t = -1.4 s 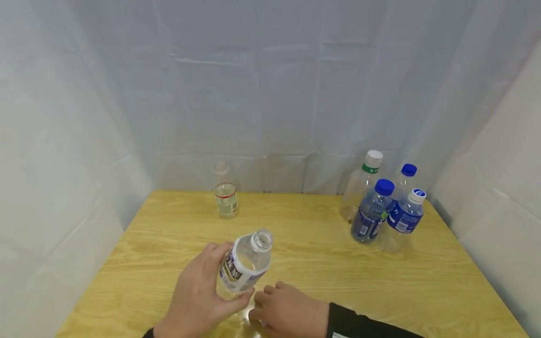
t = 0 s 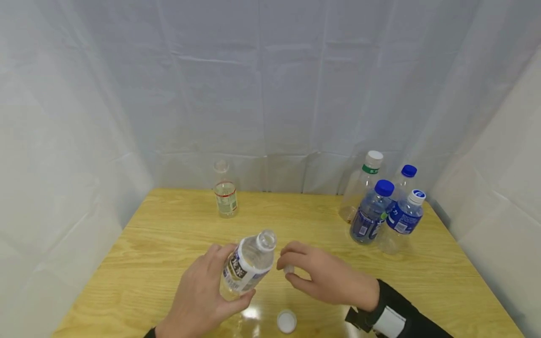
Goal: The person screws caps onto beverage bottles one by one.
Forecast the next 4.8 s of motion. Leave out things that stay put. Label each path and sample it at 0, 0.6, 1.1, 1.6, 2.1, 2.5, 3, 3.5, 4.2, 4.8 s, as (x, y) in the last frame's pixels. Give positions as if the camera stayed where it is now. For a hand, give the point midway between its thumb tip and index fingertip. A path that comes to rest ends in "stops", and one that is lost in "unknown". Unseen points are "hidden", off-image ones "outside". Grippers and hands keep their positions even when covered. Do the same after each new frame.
clear tea bottle with white and black label: (240, 276) (244, 278) (250, 281) (252, 283) (254, 285) (257, 286) (257, 285) (259, 286) stops
small white cap with printed code: (288, 269) (301, 243) (291, 247) (291, 253) (294, 257) (300, 257) (303, 260) (304, 263) (307, 266) (309, 268)
left hand: (240, 266) (245, 271) (250, 274) (251, 277) (254, 278) (256, 279) (256, 278) (258, 280) (260, 281) (262, 284)
right hand: (274, 271) (295, 248) (285, 248) (284, 253) (286, 258) (284, 252) (286, 256) (294, 267) stops

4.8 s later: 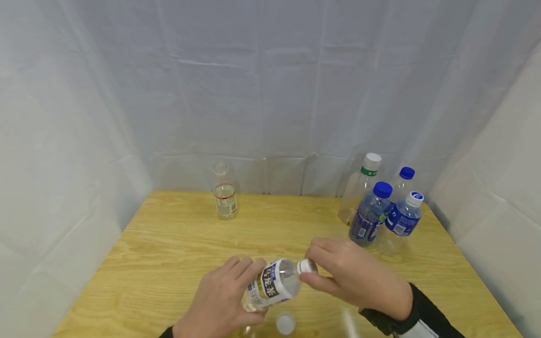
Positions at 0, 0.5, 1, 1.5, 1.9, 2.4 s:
clear tea bottle with white and black label: (261, 289) (263, 288) (263, 289) (266, 287) (272, 280) (306, 258)
small white cap with printed code: (307, 269) (307, 265) (309, 270) (308, 263) (314, 254) (347, 229)
left hand: (261, 285) (262, 284) (263, 285) (264, 282) (270, 278) (267, 275)
right hand: (296, 269) (295, 265) (296, 272) (295, 264) (300, 253) (330, 229)

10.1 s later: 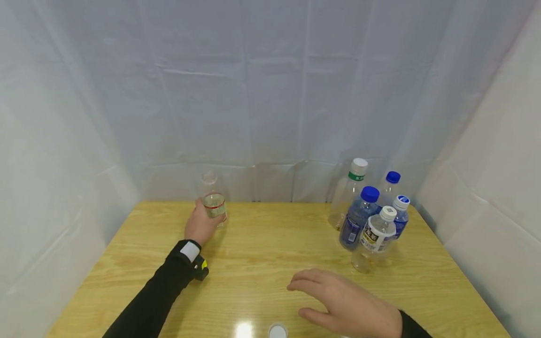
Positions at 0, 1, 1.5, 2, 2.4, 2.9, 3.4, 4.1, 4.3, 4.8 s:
clear bottle with red-edged pale green label: (213, 201) (214, 200) (223, 203) (225, 218) (228, 241) (230, 268) (229, 272) stops
left hand: (210, 206) (213, 207) (220, 212) (222, 227) (225, 247) (225, 274) (223, 277) stops

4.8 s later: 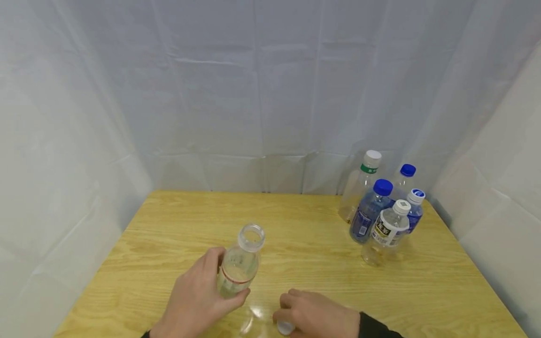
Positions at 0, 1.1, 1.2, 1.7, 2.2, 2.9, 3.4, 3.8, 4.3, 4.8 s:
clear bottle with red-edged pale green label: (239, 264) (250, 270) (251, 271) (255, 274) (257, 276) (261, 280) (263, 283) (265, 285) (266, 286) (269, 282)
wide plain white cap: (286, 327) (303, 267) (305, 261) (305, 248) (294, 248) (291, 257) (295, 261) (297, 265) (301, 266) (303, 262)
left hand: (233, 270) (239, 279) (240, 279) (242, 282) (244, 283) (246, 288) (250, 291) (251, 290) stops
right hand: (274, 326) (288, 266) (291, 261) (294, 247) (288, 253) (279, 256) (287, 262) (288, 267) (285, 264) (287, 258)

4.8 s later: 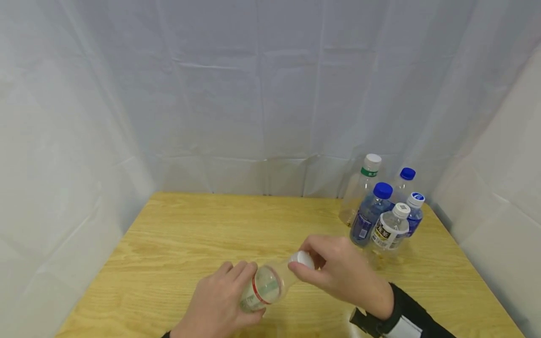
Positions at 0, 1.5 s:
clear bottle with red-edged pale green label: (269, 284) (274, 272)
wide plain white cap: (303, 263) (304, 252)
left hand: (254, 288) (259, 275)
right hand: (288, 260) (290, 249)

